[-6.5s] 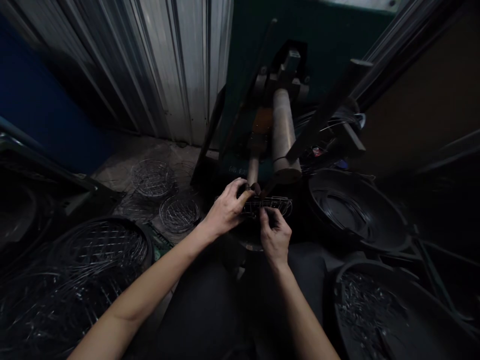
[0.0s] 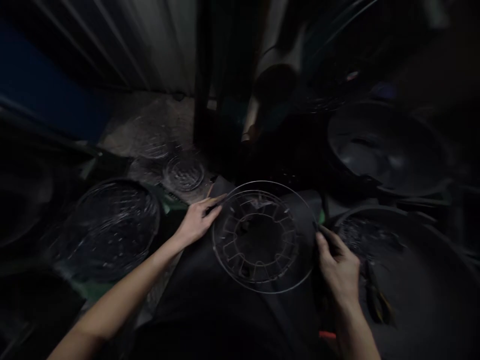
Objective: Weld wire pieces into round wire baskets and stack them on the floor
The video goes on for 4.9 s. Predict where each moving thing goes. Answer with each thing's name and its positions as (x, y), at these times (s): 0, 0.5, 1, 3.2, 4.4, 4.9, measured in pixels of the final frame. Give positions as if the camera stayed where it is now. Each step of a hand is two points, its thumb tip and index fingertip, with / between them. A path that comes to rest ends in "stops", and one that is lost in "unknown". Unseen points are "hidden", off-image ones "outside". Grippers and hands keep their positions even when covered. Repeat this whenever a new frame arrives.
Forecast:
round wire basket frame: (257, 237) (274, 215) (274, 215) (251, 229) (246, 232) (250, 236)
large thin wire ring: (266, 237) (308, 176) (296, 213) (343, 238) hidden (237, 258)
round wire grate with parallel bars: hidden hidden hidden hidden (101, 244) (236, 247)
left hand: (219, 208)/(223, 197) (216, 204)/(217, 186) (236, 189)/(241, 183) (261, 286)/(282, 244) (91, 240)/(97, 238) (225, 210)/(227, 206)
right hand: (313, 233)/(310, 225) (368, 182)/(363, 182) (338, 212)/(336, 208) (414, 236)/(417, 238) unknown

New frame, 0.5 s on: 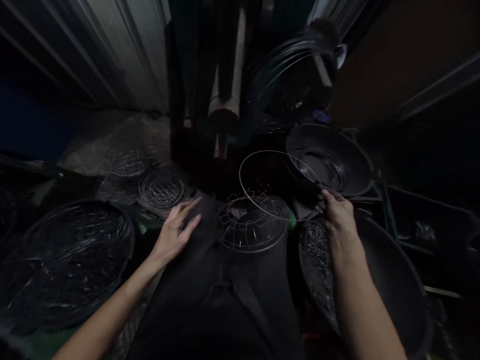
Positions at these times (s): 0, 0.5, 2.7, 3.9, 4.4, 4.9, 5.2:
round wire basket frame: (251, 223) (251, 223) (233, 239) (229, 242) (233, 246) (239, 242) (237, 242)
large thin wire ring: (281, 186) (276, 221) (312, 240) hidden (218, 267) (234, 243) (237, 242)
round wire grate with parallel bars: hidden hidden hidden (72, 269) (214, 254) (238, 240) (237, 239)
left hand: (198, 216)/(199, 199) (217, 200)/(222, 195) (243, 294)/(259, 250) (60, 266)/(67, 263) (203, 220)/(207, 217) (207, 216)/(211, 205) (211, 215)/(218, 204)
right hand: (326, 189)/(324, 189) (308, 217)/(307, 213) (361, 232)/(364, 233) unknown

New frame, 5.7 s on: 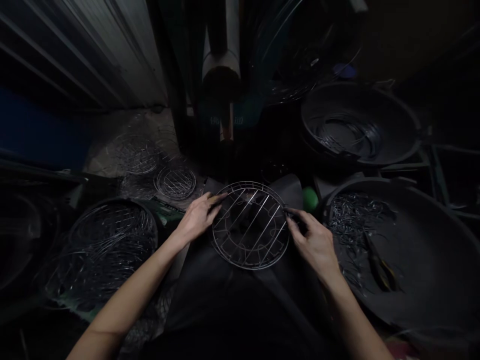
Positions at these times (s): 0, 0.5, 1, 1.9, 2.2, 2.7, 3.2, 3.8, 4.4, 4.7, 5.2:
left hand: (220, 205)/(226, 194) (223, 208)/(216, 180) (225, 207)/(223, 191) (223, 207)/(224, 193) (220, 208)/(223, 197) (222, 208)/(221, 191) (234, 197)/(234, 173) (247, 200)/(260, 168) (245, 195)/(262, 164) (233, 192)/(240, 152) (212, 226)/(193, 190)
right hand: (289, 218)/(284, 211) (283, 217)/(289, 211) (307, 218)/(309, 213) (289, 231)/(293, 239) (287, 230)/(291, 235) (284, 230)/(292, 233) (282, 231)/(289, 234) (282, 232)/(290, 238) (283, 232)/(296, 228) (283, 234)/(297, 228) (280, 237)/(297, 229)

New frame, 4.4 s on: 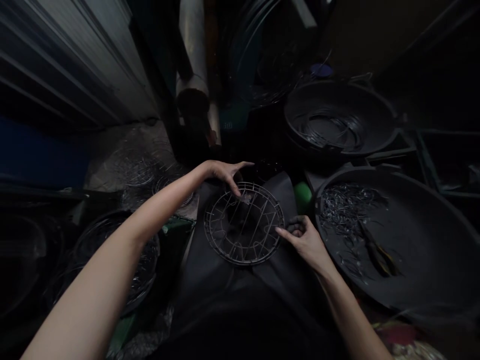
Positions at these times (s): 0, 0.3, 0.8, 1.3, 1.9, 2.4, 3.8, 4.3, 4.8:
round wire grate with parallel bars: (245, 223) (245, 222) (244, 226) (244, 225) (245, 225) (244, 221) hidden hidden (237, 232)
left hand: (236, 195)/(251, 165) (223, 193)/(228, 156) (207, 227)/(189, 196) (215, 223)/(197, 194) (217, 213)/(201, 183) (220, 206)/(207, 177) unknown

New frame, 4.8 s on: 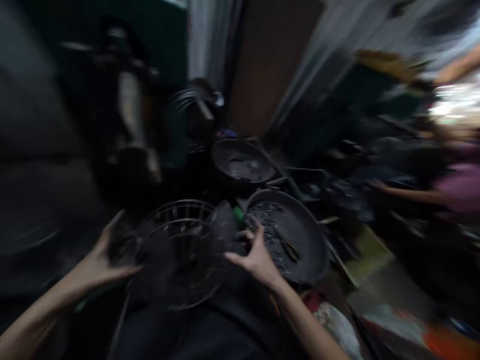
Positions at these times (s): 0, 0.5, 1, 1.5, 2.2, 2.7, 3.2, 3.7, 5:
round wire basket frame: (182, 253) (201, 259) (192, 273) (170, 274) (150, 250) (151, 238) (145, 214) (151, 230) (134, 234)
large thin wire ring: (182, 253) (201, 259) (192, 273) (170, 274) (150, 250) (151, 238) (145, 214) (151, 230) (134, 234)
round wire grate with parallel bars: (182, 260) (203, 272) (193, 277) (171, 277) (153, 256) (154, 245) (149, 223) (152, 239) (132, 227)
right hand: (225, 257)/(248, 220) (244, 268)/(268, 220) (228, 257)/(241, 217) (201, 243)/(216, 205) (178, 226)/(193, 187) (179, 222)/(193, 182) (176, 211)/(188, 177) (182, 223)/(198, 191) (167, 203)/(188, 188)

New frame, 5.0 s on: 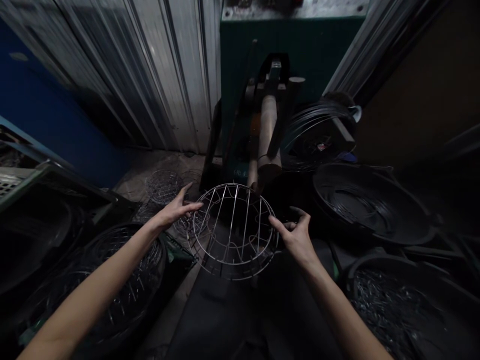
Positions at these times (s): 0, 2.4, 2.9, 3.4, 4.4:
round wire basket frame: (233, 232) (228, 258) (226, 262) (228, 260) (237, 272)
large thin wire ring: (233, 232) (228, 258) (226, 262) (228, 260) (237, 272)
round wire grate with parallel bars: (233, 225) (226, 251) (225, 256) (227, 256) (238, 267)
left hand: (203, 203)/(191, 185) (194, 283)/(173, 273) (206, 294)/(180, 287) unknown
right hand: (270, 218)/(290, 209) (220, 342)/(225, 323) (231, 306)/(232, 299) (234, 301)/(235, 295) (264, 303)/(265, 293)

